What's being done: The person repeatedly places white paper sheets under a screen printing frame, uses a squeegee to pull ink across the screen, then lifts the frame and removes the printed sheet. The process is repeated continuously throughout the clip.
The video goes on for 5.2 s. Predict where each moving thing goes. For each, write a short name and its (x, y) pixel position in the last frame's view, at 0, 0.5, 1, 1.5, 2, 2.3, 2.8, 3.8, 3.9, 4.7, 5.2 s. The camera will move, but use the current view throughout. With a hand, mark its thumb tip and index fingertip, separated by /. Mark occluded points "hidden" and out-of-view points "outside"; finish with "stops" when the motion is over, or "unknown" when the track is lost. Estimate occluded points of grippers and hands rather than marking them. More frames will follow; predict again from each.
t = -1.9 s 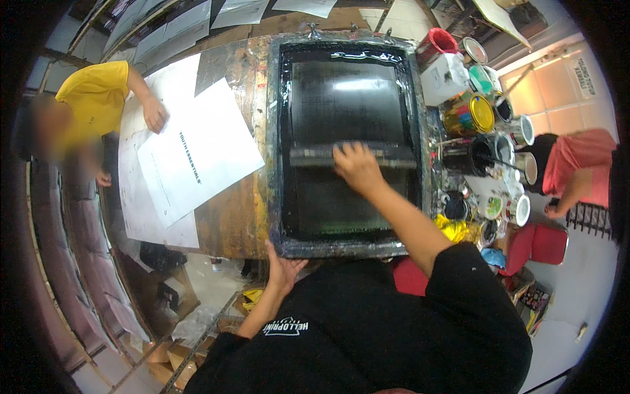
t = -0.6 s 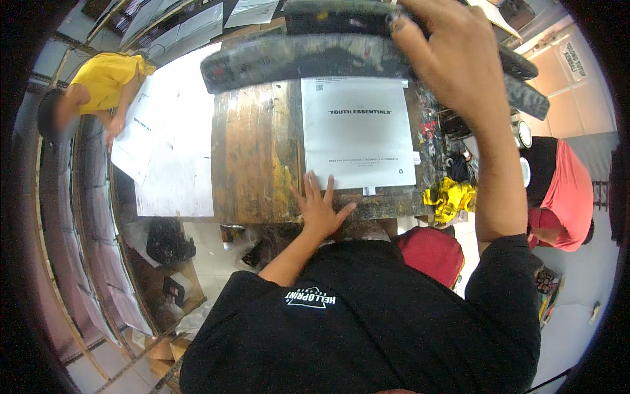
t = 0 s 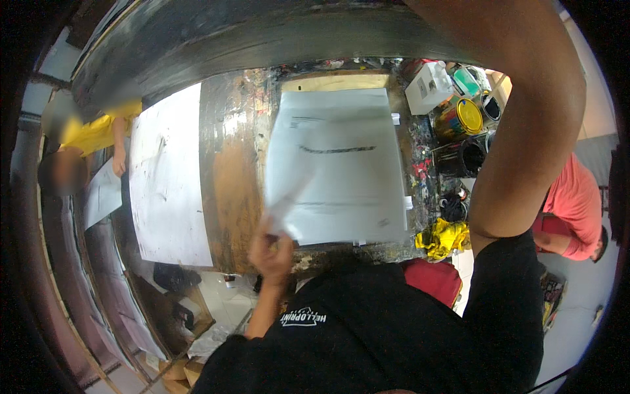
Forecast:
screen printing frame: (305, 34) (319, 115) (348, 163) (348, 166) (352, 175) (342, 203) (261, 70) (329, 182) (337, 177) (346, 162) (352, 177)
ink-stained squeegee: (477, 102) (394, 85) (362, 239) (338, 76) (370, 231) (401, 191) (573, 92) (370, 211) (377, 235) (336, 69) (372, 239)
white sheet: (335, 165) (204, 189) (202, 171) (202, 171) (202, 171) (202, 171) (202, 171) hidden hidden hidden hidden
white sheet: hidden (315, 223) (315, 223) (315, 223) (315, 223) (315, 223) (343, 169) (187, 204) stops
left hand: (282, 231)/(269, 213) (201, 207)/(179, 184) (274, 250)/(300, 248) (267, 269)/(291, 265) (255, 277)/(285, 259) (277, 292)/(285, 221) (351, 251)/(319, 221) (263, 270)/(286, 230) (267, 273)/(301, 247) (275, 270)/(297, 265) (254, 276)/(293, 259)
right hand: outside (398, 97)/(406, 35) (347, 246)/(346, 230) (316, 87)/(323, 79) (345, 231)/(355, 213) (361, 210)/(382, 182) outside (371, 224)/(370, 191) (362, 244)/(366, 226) (316, 82)/(323, 74) (347, 241)/(359, 219)

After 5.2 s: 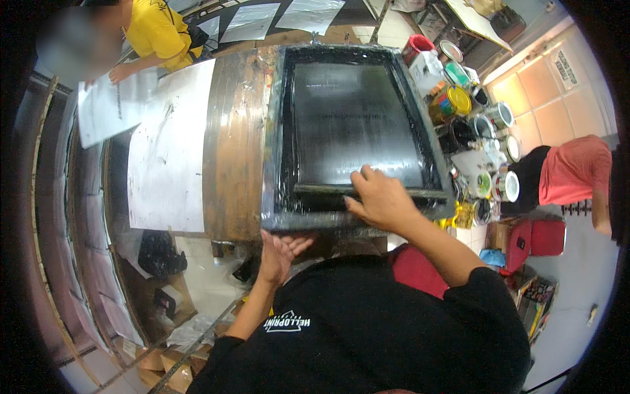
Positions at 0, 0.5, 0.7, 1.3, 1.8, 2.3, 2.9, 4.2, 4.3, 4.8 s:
screen printing frame: (352, 136) (335, 80) (335, 25) (296, 5) (345, 133) (343, 140) (347, 140) outside outside (336, 57)
ink-stained squeegee: (370, 194) (389, 48) (495, 29) outside (373, 192) (347, 136) (351, 132) hidden hidden (402, 38)
white sheet: (352, 208) (352, 208) (346, 134) (259, 142) (204, 143) (204, 143) (204, 143) hidden hidden hidden
white sheet: hidden hidden hidden (336, 104) hidden hidden hidden (345, 130) (351, 123) (232, 135)
left hand: (250, 232)/(290, 221) (342, 227)/(315, 194) (347, 223)/(319, 191) (192, 181)/(182, 159) (248, 218)/(295, 204) (272, 223)/(299, 229) (267, 234)/(292, 233) (350, 207)/(330, 173) (330, 187)/(314, 161) (208, 153)/(195, 129)
right hand: (346, 196)/(357, 175) (370, 47)/(392, 44) outside outside (355, 195)/(361, 174) (331, 145)/(330, 127) (332, 139)/(336, 124) outside outside (378, 42)/(393, 3)

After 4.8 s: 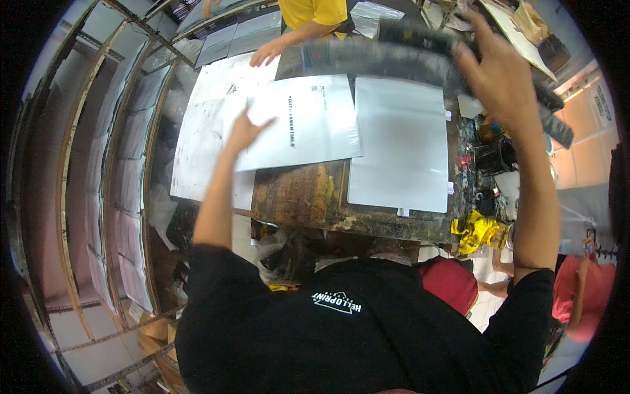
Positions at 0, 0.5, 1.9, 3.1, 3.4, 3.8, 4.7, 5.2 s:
screen printing frame: (418, 61) (400, 142) (425, 104) (437, 40) (414, 127) (399, 144) (406, 142) (426, 96)
ink-stained squeegee: (472, 54) (402, 211) (462, 87) (465, 30) (430, 179) (404, 182) (416, 176) (469, 84)
white sheet: (293, 122) (267, 86) hidden hidden hidden hidden hidden hidden
white sheet: (400, 144) (400, 144) (400, 144) (265, 119) (275, 108) (275, 108) hidden hidden
left hand: (271, 133)/(260, 110) (318, 206)/(338, 217) (385, 219)/(370, 184) (216, 126)/(204, 108) (316, 203)/(348, 182) (326, 210)/(342, 222) (320, 221)/(341, 226) (388, 211)/(367, 177)
right hand: (455, 54)/(466, 24) (387, 219)/(389, 200) (443, 84)/(456, 73) (428, 13)/outside (412, 184)/(421, 162) (390, 192)/(390, 173) (396, 175)/(405, 160) (451, 78)/(460, 68)

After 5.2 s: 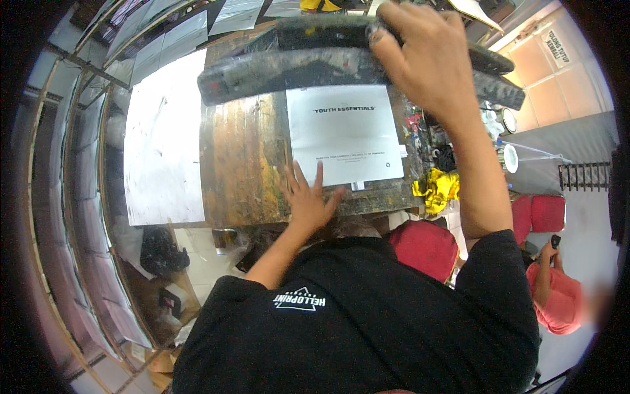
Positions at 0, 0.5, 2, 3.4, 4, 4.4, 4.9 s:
screen printing frame: (349, 59) hidden (339, 118) outside outside outside outside
ink-stained squeegee: (399, 37) hidden (339, 86) outside outside outside hidden
white sheet: (345, 133) (356, 76) (220, 28) hidden hidden hidden hidden
white sheet: hidden (373, 162) hidden (342, 119) (250, 136) (205, 121) (205, 121)
left hand: (342, 188)/(313, 158) (345, 162)/(327, 133) (269, 205)/(295, 210) (351, 197)/(323, 168) (183, 170)/(171, 152) (276, 108)/(266, 100) (308, 108)/(282, 95)

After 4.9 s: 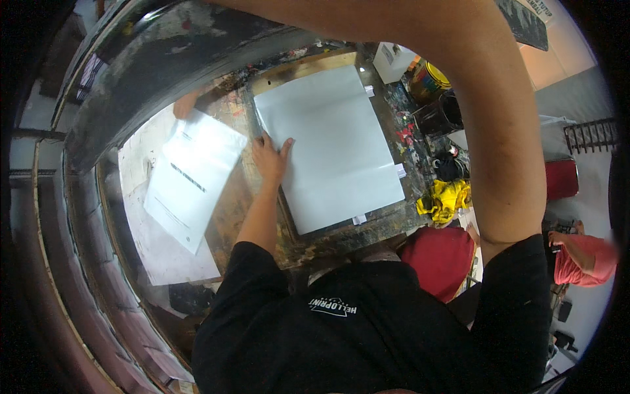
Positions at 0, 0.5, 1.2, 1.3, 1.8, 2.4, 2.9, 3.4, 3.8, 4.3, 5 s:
screen printing frame: (207, 54) (195, 91) (335, 154) (335, 146) (331, 145) (332, 148) (281, 144) (227, 17) (223, 52) (326, 153) (326, 143)
ink-stained squeegee: hidden hidden (372, 217) (365, 222) (311, 81) (367, 207) (337, 85) hidden outside (368, 212) (304, 73)
white sheet: (330, 148) (332, 154) hidden hidden hidden hidden (313, 233) (334, 130) (225, 193) (185, 208) (185, 208)
left hand: (292, 141)/(262, 132) (345, 217)/(325, 183) (258, 259)/(293, 240) (268, 246)/(300, 235) (268, 260)/(293, 254) (260, 269)/(284, 250) (345, 235)/(308, 213) (311, 205)/(288, 187) (170, 230)/(156, 215) (255, 271)/(297, 244) (277, 257)/(303, 248)
right hand: outside outside (346, 228)/(352, 214) (348, 235)/(349, 219) (288, 92)/(293, 82) (341, 222)/(349, 202) (281, 115)/(313, 65) outside outside (349, 228)/(353, 208) (286, 85)/(293, 75)

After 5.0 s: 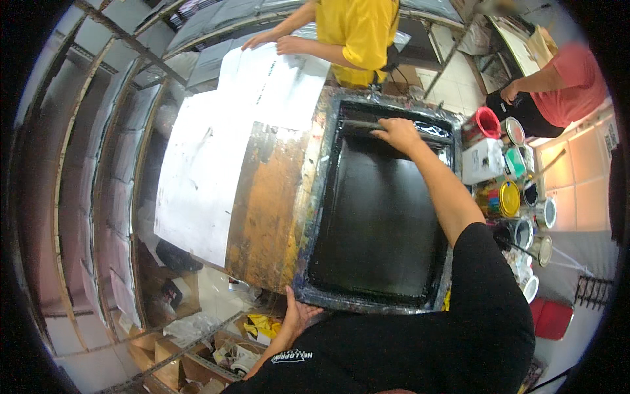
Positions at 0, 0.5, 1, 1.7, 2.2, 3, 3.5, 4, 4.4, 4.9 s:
screen printing frame: (380, 205) (372, 215) (377, 222) (339, 128) (422, 206) (384, 207) (380, 210) (385, 263) (387, 250) (389, 160)
ink-stained squeegee: (394, 131) (391, 263) (449, 249) (605, 209) (496, 202) (388, 205) (396, 157) (405, 291) (469, 245) (603, 235)
white sheet: (380, 217) (380, 217) (380, 217) (356, 216) (249, 178) (246, 108) (246, 108) (246, 108) hidden hidden
white sheet: hidden hidden hidden (429, 303) (429, 303) (429, 303) (429, 303) (429, 303) (380, 229) (365, 219)
left hand: (286, 282)/(310, 282) (291, 286)/(309, 278) (365, 293)/(345, 255) (287, 247)/(278, 226) (259, 184)/(243, 156) (291, 275)/(310, 280) (284, 287)/(302, 284) (247, 310)/(301, 283) (355, 296)/(338, 260) (297, 250)/(288, 226)
right hand: (374, 134)/(383, 128) (376, 257)/(385, 244) (433, 244)/(454, 199) (448, 115)/(474, 94) (442, 197)/(481, 144) (369, 213)/(372, 195) (372, 158)/(380, 147) (379, 294)/(397, 280) (427, 236)/(467, 234) (480, 108)/(517, 137)

